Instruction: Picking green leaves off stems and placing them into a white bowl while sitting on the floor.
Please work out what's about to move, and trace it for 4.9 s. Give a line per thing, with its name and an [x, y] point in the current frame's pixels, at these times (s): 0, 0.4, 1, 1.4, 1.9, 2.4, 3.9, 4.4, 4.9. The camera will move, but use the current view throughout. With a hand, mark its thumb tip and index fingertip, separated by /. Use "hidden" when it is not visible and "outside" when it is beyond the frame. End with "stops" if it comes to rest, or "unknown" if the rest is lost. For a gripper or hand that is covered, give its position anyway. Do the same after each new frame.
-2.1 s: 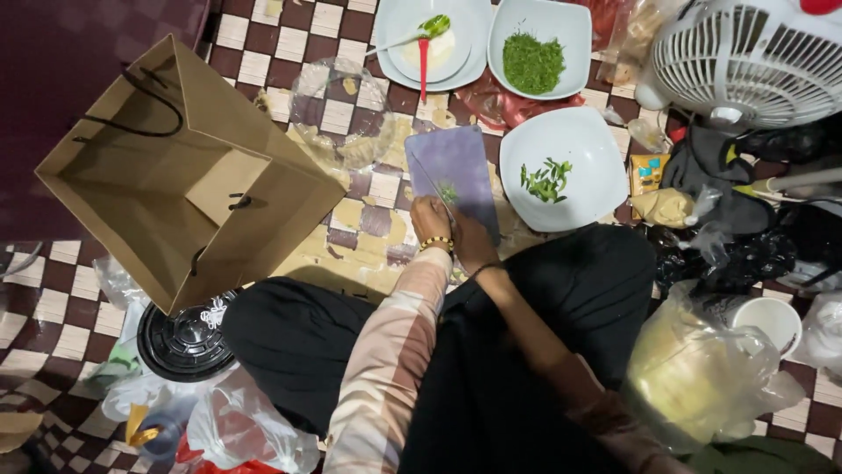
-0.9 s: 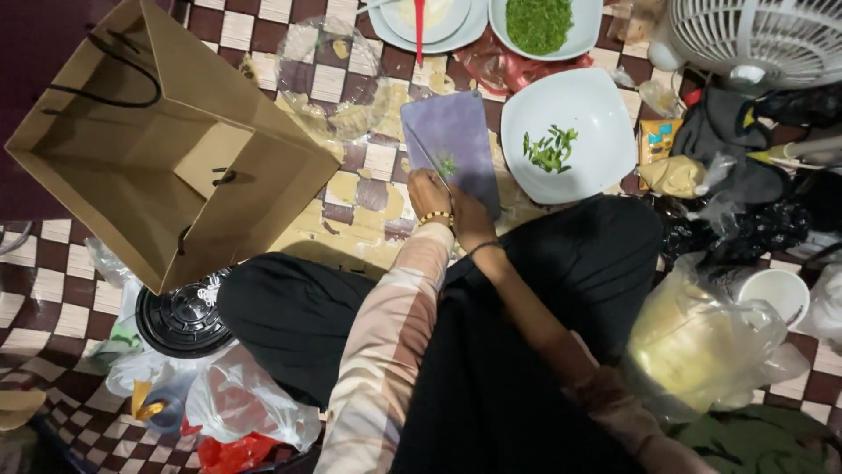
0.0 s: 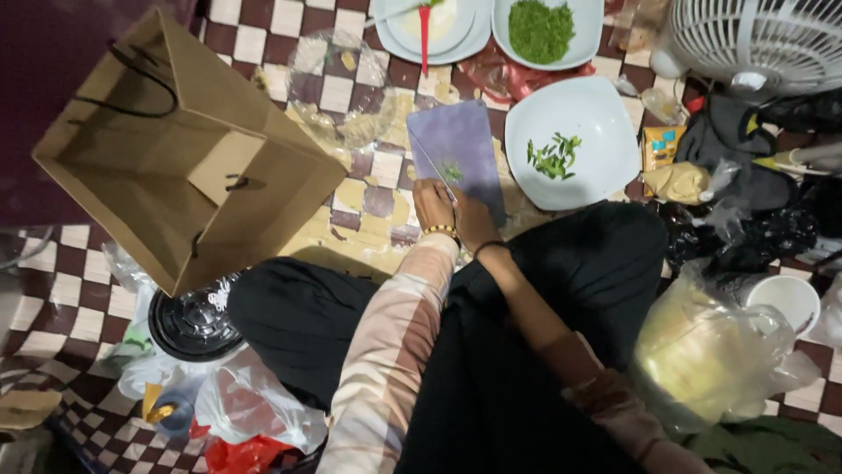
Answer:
kitchen knife: [443, 182] [448, 189] [457, 193] [454, 193] [481, 177] [550, 154] [564, 137] stops
left hand: [441, 185]/[441, 191] [441, 191]/[422, 183] [441, 192]/[434, 193] [443, 192]/[437, 192] [445, 193]/[443, 196] [539, 165]/[544, 163] [550, 156]/[549, 152] stops
right hand: [451, 203]/[449, 199] [464, 213]/[457, 198] [470, 212]/[466, 199] [465, 214]/[455, 197] [469, 203]/[462, 189] [491, 207]/[502, 190] [558, 161]/[564, 155] [556, 159]/[559, 158] [553, 158]/[554, 155]

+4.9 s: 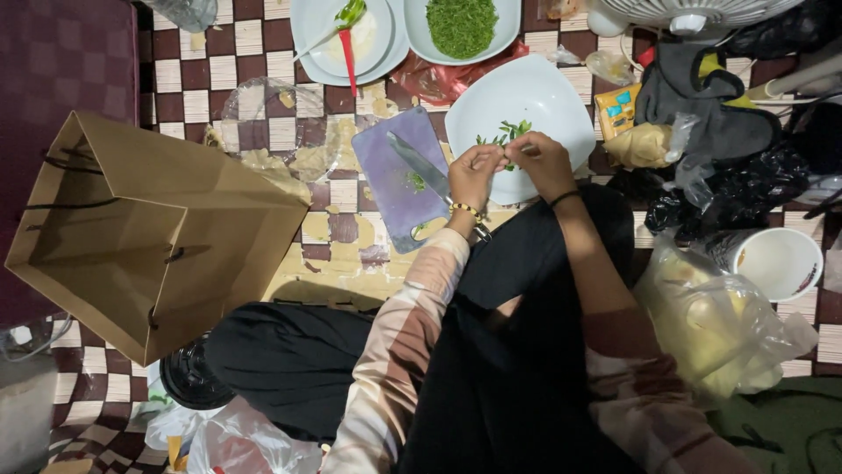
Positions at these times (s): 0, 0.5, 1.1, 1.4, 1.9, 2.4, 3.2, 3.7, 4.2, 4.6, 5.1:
small bunch of green leaves: [504, 150] [503, 150] [473, 144] [470, 145] [481, 147] [482, 145] [471, 149] [484, 148] [486, 150] [475, 149] [476, 148]
left hand: [500, 154]/[499, 148] [499, 153]/[497, 147] [467, 146]/[470, 144] [465, 148]/[466, 146] [480, 151]/[480, 152] [479, 152]/[479, 150] [468, 152]/[467, 148] [481, 153]/[480, 150] [483, 156]/[482, 152] [472, 152]/[471, 150] [473, 153]/[472, 150]
right hand: [506, 152]/[509, 147] [507, 151]/[510, 149] [527, 125]/[524, 125] [516, 145]/[520, 147] [505, 144]/[506, 144] [488, 158]/[489, 156] [530, 133]/[528, 137] [492, 155]/[495, 150] [492, 160]/[496, 155] [527, 136]/[524, 131] [509, 134]/[521, 125]

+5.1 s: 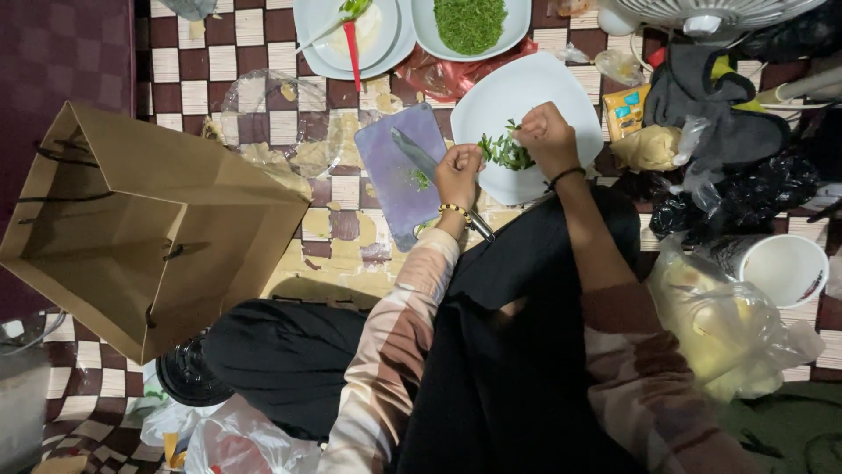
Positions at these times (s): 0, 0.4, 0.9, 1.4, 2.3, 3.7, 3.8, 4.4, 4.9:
small bunch of green leaves: [482, 146] [484, 145] [489, 146] [490, 147] [472, 151] [491, 146] [490, 146] [473, 144] [462, 147]
left hand: [479, 151]/[478, 149] [481, 149]/[480, 147] [485, 152]/[484, 150] [488, 156]/[488, 152] [469, 155]/[468, 152] [489, 151]/[488, 147] [489, 152]/[487, 148] [468, 147]/[465, 141] [455, 149]/[454, 145]
right hand: [516, 133]/[528, 124] [505, 151]/[504, 141] [497, 154]/[495, 151] [493, 159]/[494, 152] [531, 130]/[535, 127] [497, 149]/[498, 144] [497, 149]/[498, 145] [546, 116]/[544, 115] [495, 140]/[499, 150]

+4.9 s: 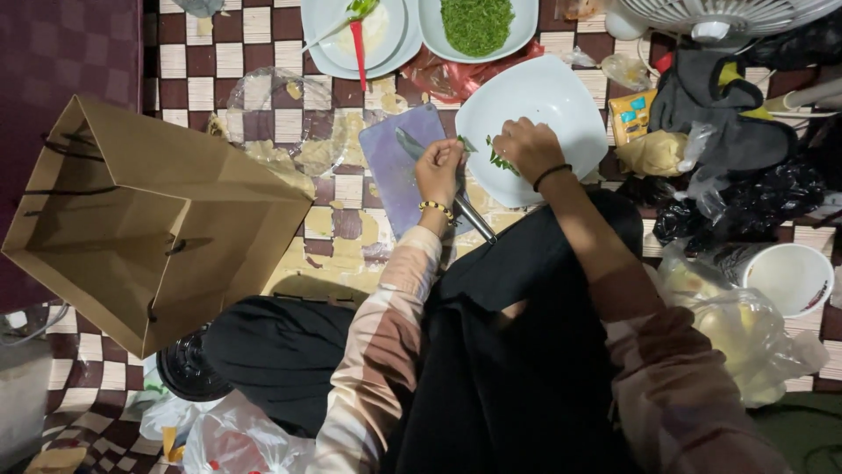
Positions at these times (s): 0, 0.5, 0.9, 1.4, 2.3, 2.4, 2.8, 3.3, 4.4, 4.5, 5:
kitchen knife: [417, 154] [417, 154] [417, 154] [417, 154] [417, 154] [417, 154] [417, 154] [417, 154] [360, 223] [355, 219] [336, 231]
small bunch of green leaves: [467, 145] [487, 146] [489, 145] [481, 150] [470, 145] [479, 145] [498, 147] [493, 151] [416, 192] stops
left hand: [460, 147]/[459, 143] [484, 153]/[483, 150] [484, 153]/[481, 149] [476, 153]/[477, 147] [466, 147]/[464, 143] [473, 148]/[473, 144] [494, 150]/[494, 145] [490, 157]/[489, 153] [415, 194]/[413, 197] [414, 194]/[414, 198] [403, 194]/[410, 198]
right hand: [501, 139]/[504, 149] [493, 153]/[498, 153] [491, 154]/[493, 152] [498, 154]/[491, 150] [512, 139]/[511, 136] [513, 136]/[513, 133] [503, 148]/[506, 141] [500, 158]/[500, 156] [460, 190]/[466, 183] [466, 196]/[461, 172] [454, 216]/[447, 193]

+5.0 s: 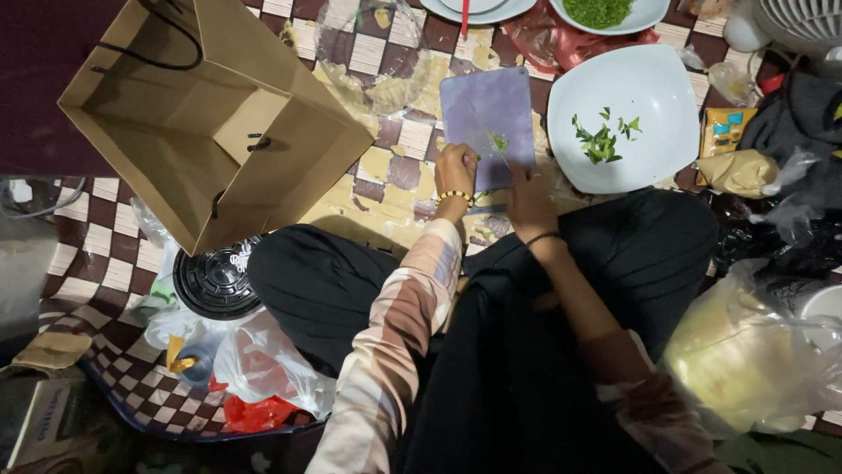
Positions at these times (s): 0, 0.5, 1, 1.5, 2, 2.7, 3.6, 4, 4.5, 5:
kitchen knife: [503, 158] [479, 160] [474, 155] [473, 149] [474, 151] [474, 159] [473, 157] [472, 159] [473, 150] [473, 158]
right hand: [514, 190]/[512, 165] [501, 199]/[494, 172] [496, 199]/[490, 170] [490, 187]/[485, 164] [488, 188]/[484, 167] [497, 203]/[490, 178] [489, 199]/[486, 176] [488, 202]/[486, 178] [483, 185]/[479, 165] [485, 196]/[482, 178]

